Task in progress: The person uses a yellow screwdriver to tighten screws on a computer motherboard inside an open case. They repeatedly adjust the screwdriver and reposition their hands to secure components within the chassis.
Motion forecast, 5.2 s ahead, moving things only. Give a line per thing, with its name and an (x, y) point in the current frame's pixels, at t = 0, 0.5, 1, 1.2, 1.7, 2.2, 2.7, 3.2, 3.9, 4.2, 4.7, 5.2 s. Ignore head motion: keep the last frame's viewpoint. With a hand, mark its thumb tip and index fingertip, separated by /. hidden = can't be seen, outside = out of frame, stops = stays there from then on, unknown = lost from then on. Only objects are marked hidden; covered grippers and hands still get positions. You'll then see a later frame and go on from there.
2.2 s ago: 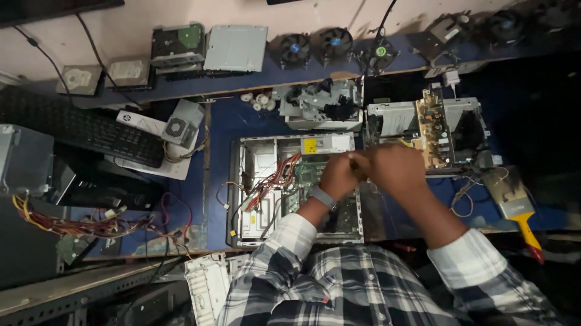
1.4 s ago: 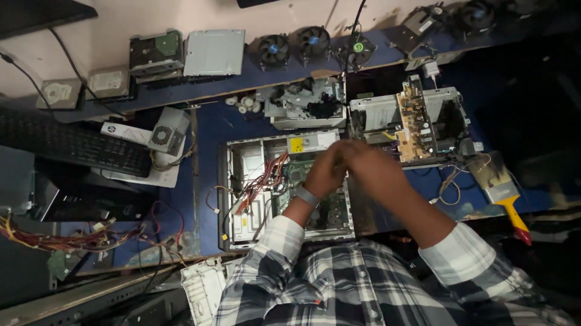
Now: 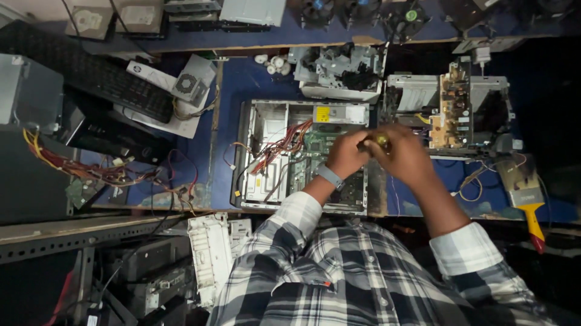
long yellow screwdriver: (378, 141) (377, 141) (398, 166) (405, 172) (399, 162) (398, 160) (386, 164) (366, 166) (332, 177) (328, 187) (345, 185) (359, 171)
left hand: (372, 147)/(375, 133) (319, 120)/(319, 112) (319, 111)/(318, 109) (318, 113)/(316, 110) (313, 137)/(314, 131) (308, 143)/(311, 136) (300, 145)/(303, 137) (280, 147)/(282, 141) (253, 156)/(255, 146) (249, 160)/(253, 150) (280, 144)/(287, 140) (312, 132)/(312, 130)
right hand: (367, 144)/(370, 133) (366, 138)/(376, 135) (424, 170)/(431, 162) (436, 177)/(445, 171) (441, 168)/(446, 170) (446, 167)/(453, 171) (433, 169)/(439, 172) (412, 170)/(417, 173) (379, 185)/(383, 184) (364, 207)/(367, 198) (374, 209)/(382, 204) (378, 190)/(387, 187)

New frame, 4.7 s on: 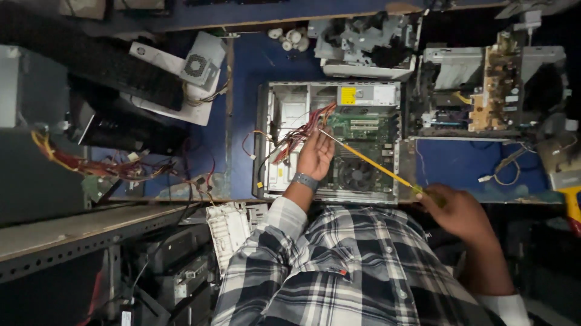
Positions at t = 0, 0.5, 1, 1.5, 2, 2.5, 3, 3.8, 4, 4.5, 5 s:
long yellow screwdriver: (387, 172) (407, 158) (389, 146) (380, 132) (369, 117) (350, 97) (346, 105) (350, 107) (345, 104) (345, 100) (351, 101)
left hand: (316, 129)/(323, 125) (349, 115)/(348, 113) (344, 117)/(342, 110) (346, 110)/(344, 106) (341, 99)/(348, 96) (343, 116)/(340, 109) (351, 106)/(354, 91) (358, 110)/(354, 98) (353, 100)/(348, 92) (352, 104)/(351, 82) (351, 101)/(353, 86)
right hand: (422, 199)/(428, 192) (430, 180)/(438, 176) (405, 162)/(412, 158) (398, 148)/(405, 149) (387, 126)/(391, 127) (361, 98)/(364, 93) (351, 111)/(364, 81) (340, 95)/(362, 89) (338, 93)/(361, 90) (346, 105)/(342, 94) (367, 109)/(343, 94)

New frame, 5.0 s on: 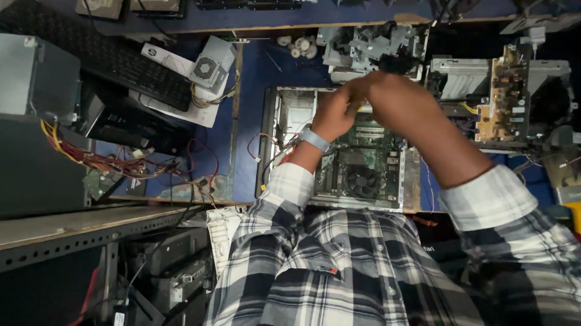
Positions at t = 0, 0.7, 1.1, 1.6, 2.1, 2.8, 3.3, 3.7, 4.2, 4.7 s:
long yellow screwdriver: (360, 101) (357, 94) (385, 120) (436, 164) (491, 196) (469, 179) (437, 182) (435, 194) (416, 199) (397, 209)
left hand: (360, 102)/(363, 87) (352, 106)/(359, 91) (367, 147)/(368, 123) (340, 155)/(340, 145) (366, 103)/(361, 99) (344, 152)/(346, 146) (328, 167)/(333, 160) (326, 180)/(328, 173) (318, 181)/(320, 174) (316, 181)/(319, 172)
right hand: (376, 107)/(354, 92) (353, 99)/(356, 86) (379, 124)/(387, 103) (473, 170)/(482, 163) (549, 221)/(560, 222) (538, 206)/(541, 203) (508, 196)/(513, 195) (504, 209)/(512, 209) (484, 209)/(486, 211) (437, 231)/(437, 220)

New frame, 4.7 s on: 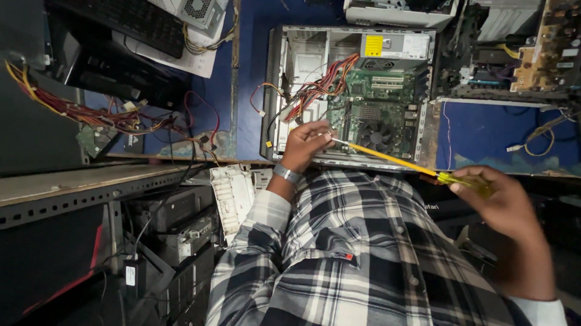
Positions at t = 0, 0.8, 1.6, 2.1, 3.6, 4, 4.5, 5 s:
long yellow screwdriver: (414, 167) (413, 151) (422, 139) (451, 136) (480, 165) (466, 160) (463, 157) (463, 157)
left hand: (326, 135)/(329, 125) (327, 117)/(327, 107) (336, 99)/(341, 93) (352, 102)/(357, 99) (358, 162)/(350, 162) (359, 172)/(352, 172) (353, 170)/(351, 172) (353, 171)/(351, 172)
right hand: (456, 190)/(458, 178) (475, 171)/(465, 168) (488, 160)/(479, 162) (506, 166)/(511, 151) (532, 190)/(533, 174) (501, 184)/(498, 165) (495, 176)/(492, 162) (492, 175)/(489, 160)

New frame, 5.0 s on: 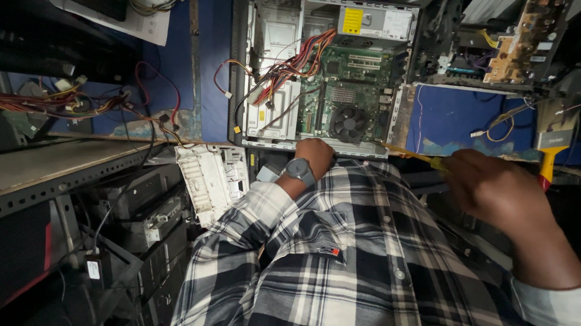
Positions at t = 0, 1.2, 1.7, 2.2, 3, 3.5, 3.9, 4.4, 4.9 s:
long yellow screwdriver: (425, 159) (412, 162) (409, 165) (409, 162) (410, 158) (406, 158) (404, 157) (405, 160) (406, 163)
left hand: (322, 158)/(320, 158) (326, 157)/(322, 158) (393, 165)/(397, 153) (398, 164)/(409, 147) (402, 164)/(404, 148) (400, 166)/(407, 152) (400, 167)/(405, 144) stops
right hand: (449, 179)/(448, 164) (435, 195)/(437, 176) (427, 165)/(439, 177) (407, 171)/(433, 176) (409, 171)/(419, 152) (393, 166)/(416, 151) (400, 173)/(411, 152) (408, 175)/(413, 152) (408, 178)/(411, 157)

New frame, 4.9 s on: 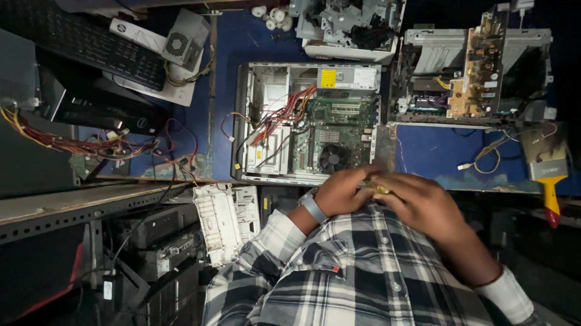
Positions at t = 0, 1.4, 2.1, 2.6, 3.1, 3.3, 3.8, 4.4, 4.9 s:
long yellow screwdriver: (379, 188) (381, 196) (392, 180) (379, 180) (388, 179) (383, 176) (385, 191) (414, 191) (467, 195)
left hand: (379, 194)/(382, 170) (379, 202)/(392, 187) (383, 187)/(389, 182) (382, 186)/(384, 181) (385, 186)/(393, 177) (382, 188)/(388, 180) (378, 195)/(386, 188) (336, 84)/(338, 81) (342, 76)/(344, 74)
right hand: (378, 201)/(376, 181) (384, 207)/(381, 187) (389, 186)/(400, 171) (380, 193)/(374, 173) (379, 181)/(400, 176) (390, 192)/(395, 170) (376, 193)/(383, 179) (439, 199)/(449, 194) (510, 222)/(520, 219)

